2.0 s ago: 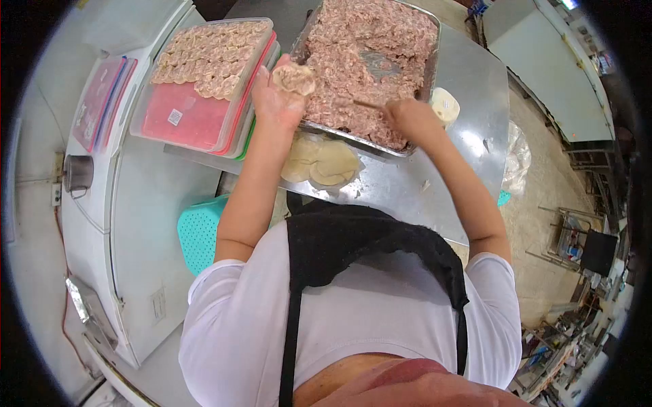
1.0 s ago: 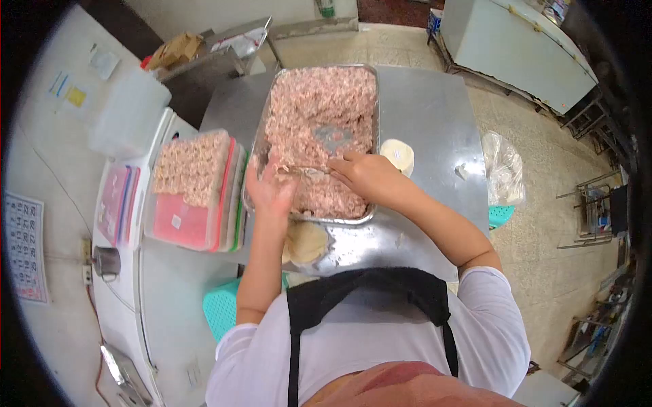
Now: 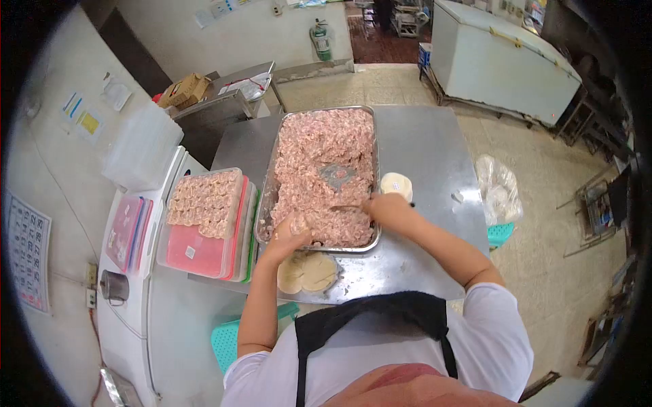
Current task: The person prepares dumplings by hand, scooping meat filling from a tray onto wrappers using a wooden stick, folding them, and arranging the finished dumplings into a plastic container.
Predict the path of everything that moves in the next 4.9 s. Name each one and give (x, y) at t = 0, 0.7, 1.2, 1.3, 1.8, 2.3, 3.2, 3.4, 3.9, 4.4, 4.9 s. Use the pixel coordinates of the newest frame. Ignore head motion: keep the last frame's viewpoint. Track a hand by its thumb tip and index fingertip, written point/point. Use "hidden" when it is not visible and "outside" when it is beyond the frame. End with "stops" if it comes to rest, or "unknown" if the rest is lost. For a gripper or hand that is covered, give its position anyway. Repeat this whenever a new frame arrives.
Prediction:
wooden spreading stick: (348, 209) (325, 217) (264, 244) (255, 244) (255, 260) (301, 214) (371, 193) (369, 196) (351, 193) (331, 222) (319, 215)
meat dumpling in round wrapper: (296, 226) (296, 222) (196, 243) (177, 242) (192, 230) (201, 226) hidden hidden hidden hidden hidden
meat dumpling in round wrapper: hidden hidden hidden hidden hidden hidden hidden (313, 257) (300, 261) (287, 258) (263, 237)
left hand: (308, 229)/(304, 215) (309, 228)/(304, 206) (204, 254)/(200, 242) (183, 254)/(179, 244) (193, 235)/(178, 210) (203, 229)/(192, 203) (320, 270)/(317, 261) (306, 262)/(306, 258) (292, 261)/(299, 252) (284, 257)/(291, 245) (249, 227)/(260, 219)
right hand: (372, 208)/(367, 202) (354, 227)/(351, 214) (280, 262)/(283, 249) (273, 264)/(278, 252) (263, 280)/(269, 273) (316, 232)/(318, 221) (381, 192)/(382, 192) (377, 193)/(379, 194) (368, 206)/(369, 204) (341, 221)/(347, 226) (327, 217)/(335, 220)

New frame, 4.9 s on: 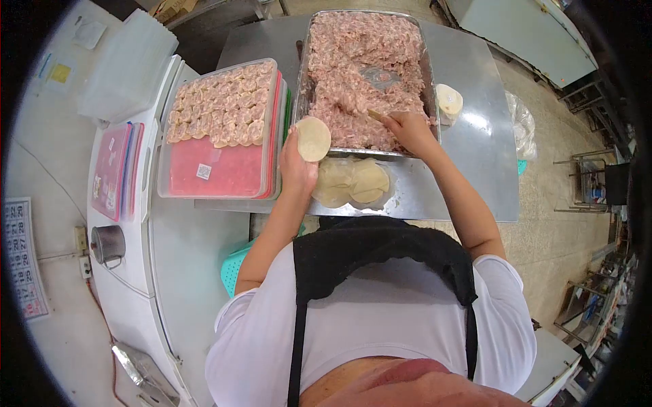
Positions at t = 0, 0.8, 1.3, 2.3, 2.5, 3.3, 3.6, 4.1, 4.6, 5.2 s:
wooden spreading stick: (376, 116) (391, 113) (413, 95) (416, 86) (397, 112) (364, 133) (305, 139) (329, 145) (386, 124) (392, 59)
meat dumpling in round wrapper: (313, 138) (340, 104) (373, 86) (376, 94) (373, 109) (336, 131) (274, 146) (192, 159) (205, 139) hidden
left hand: (295, 126)/(307, 117) (307, 82)/(341, 78) (383, 89)/(366, 56) (387, 100)/(376, 74) (391, 117)/(391, 95) (353, 143)/(350, 122) (294, 164)/(282, 132) (203, 171)/(197, 153) (208, 143)/(187, 117) (370, 189)/(370, 173)
right hand: (388, 118)/(393, 123) (418, 124)/(419, 116) (438, 102)/(430, 117) (442, 90)/(435, 85) (427, 115)/(415, 106) (406, 138)/(398, 127) (350, 148)/(342, 132) (346, 167)/(346, 154) (405, 150)/(396, 155) (407, 57)/(415, 59)

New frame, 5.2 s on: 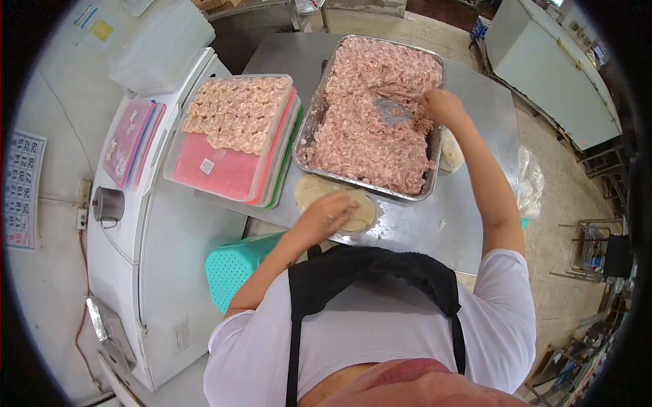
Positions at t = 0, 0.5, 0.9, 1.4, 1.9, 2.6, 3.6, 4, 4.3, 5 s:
wooden spreading stick: (405, 96) (373, 114) (352, 152) (374, 120) (359, 173) (373, 172) (361, 146) (395, 122) (381, 151) (413, 138)
meat dumpling in round wrapper: hidden hidden (352, 199) (307, 191) (315, 184) (326, 195) (327, 131) (349, 121) (359, 145) (349, 146)
left hand: (350, 219)/(355, 204) (361, 213)/(361, 205) (347, 195)/(346, 190) (298, 186)/(311, 182) (316, 178)/(322, 173) (328, 189)/(334, 187) (297, 108)/(338, 107) (343, 117)/(351, 106) (374, 162)/(383, 131) (363, 149)/(357, 132)
right hand: (420, 96)/(429, 100) (383, 115)/(391, 119) (366, 155)/(377, 154) (383, 124)/(395, 126) (369, 172)/(382, 176) (386, 167)/(398, 168) (400, 161)/(398, 149) (421, 139)/(416, 134) (418, 168)/(409, 161) (433, 146)/(426, 139)

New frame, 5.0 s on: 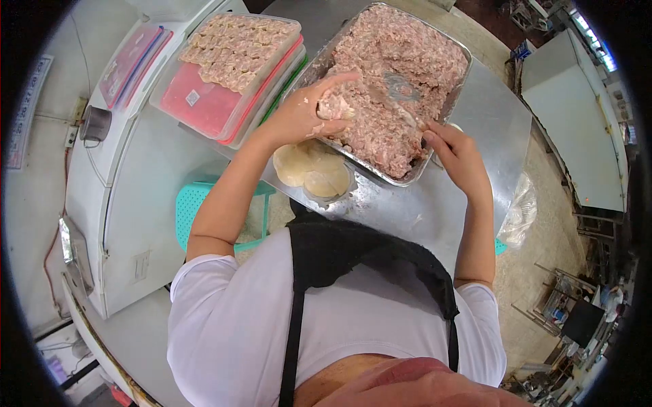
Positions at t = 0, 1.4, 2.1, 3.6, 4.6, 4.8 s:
wooden spreading stick: (410, 118) (303, 108) (346, 131) (410, 133) (384, 118) (352, 118)
meat dumpling in round wrapper: (334, 105) (222, 98) (196, 68) hidden hidden hidden
meat dumpling in round wrapper: hidden hidden hidden hidden (311, 147) (315, 134)
left hand: (348, 112)/(348, 93) (228, 122)/(233, 87) (200, 71)/(195, 40) (349, 109)/(348, 96) (309, 139)/(316, 136) (311, 125)/(320, 124)
right hand: (429, 133)/(424, 123) (313, 129)/(321, 113) (357, 158)/(351, 164) (418, 139)/(420, 141) (392, 126)/(385, 141) (346, 129)/(347, 142)

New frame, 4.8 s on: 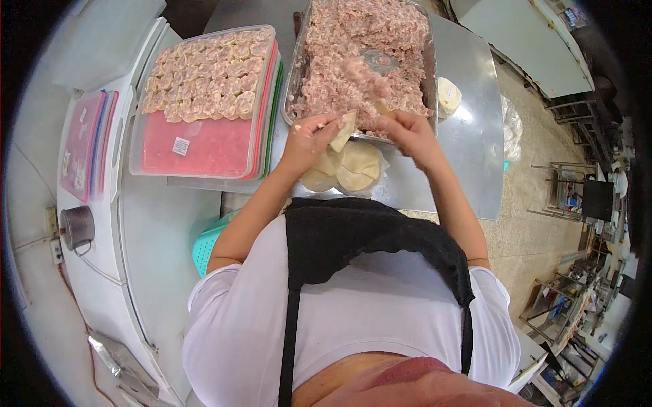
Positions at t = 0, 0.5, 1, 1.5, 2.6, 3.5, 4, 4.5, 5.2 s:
wooden spreading stick: (379, 104) (387, 127) (373, 92) (393, 81) (420, 93) (340, 109) (363, 125) (371, 95) (403, 80)
meat dumpling in round wrapper: (343, 131) (312, 109) (341, 80) (361, 71) (368, 89) (301, 104) (151, 128) (161, 112) hidden
round dumpling wrapper: hidden (365, 140) (363, 161) hidden hidden hidden hidden hidden hidden
left hand: (337, 124)/(342, 119) (285, 88)/(300, 81) (294, 57)/(342, 54) (332, 45)/(358, 49) (383, 97)/(368, 73) (326, 119)/(318, 97) (159, 128)/(139, 105) (168, 114)/(149, 85) (378, 174)/(378, 158)
right hand: (380, 116)/(381, 127) (376, 136)/(382, 141) (394, 106)/(393, 94) (431, 100)/(426, 92) (441, 96)/(439, 93) (386, 130)/(382, 115) (371, 152)/(363, 148) (395, 124)/(389, 133) (421, 83)/(420, 84)

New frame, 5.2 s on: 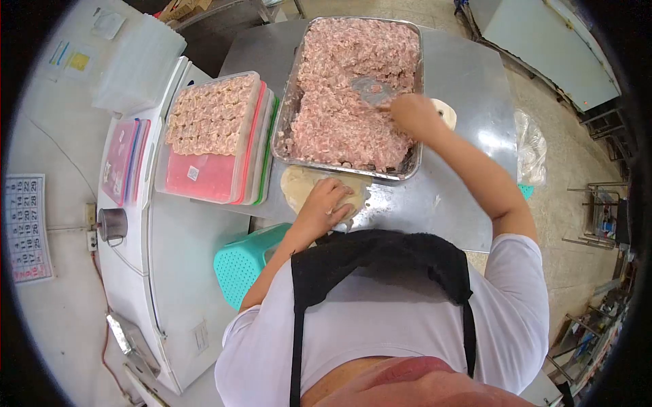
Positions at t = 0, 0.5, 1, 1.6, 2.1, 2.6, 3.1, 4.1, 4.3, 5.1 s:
wooden spreading stick: (385, 108) (378, 111) (362, 123) (386, 117) (370, 146) (331, 106) (339, 126) (364, 121) (344, 130) (273, 144)
meat dumpling in round wrapper: hidden (373, 190) (304, 180) (296, 173) (284, 167) (299, 112) (310, 113) (323, 126) (323, 127) (254, 138)
left hand: (349, 205)/(350, 190) (364, 194)/(363, 183) (304, 178)/(306, 170) (296, 173)/(295, 160) (281, 162)/(289, 151) (264, 97)/(297, 88) (265, 100)/(312, 92) (342, 141)/(339, 121) (337, 138)/(326, 116) (268, 157)/(268, 126)
right hand: (403, 108)/(404, 109) (400, 120)/(402, 121) (376, 130)/(380, 132) (401, 122)/(411, 127) (380, 151)/(391, 154) (340, 122)/(342, 122) (370, 136)/(376, 128) (398, 123)/(394, 117) (382, 134)/(381, 128) (308, 157)/(311, 143)

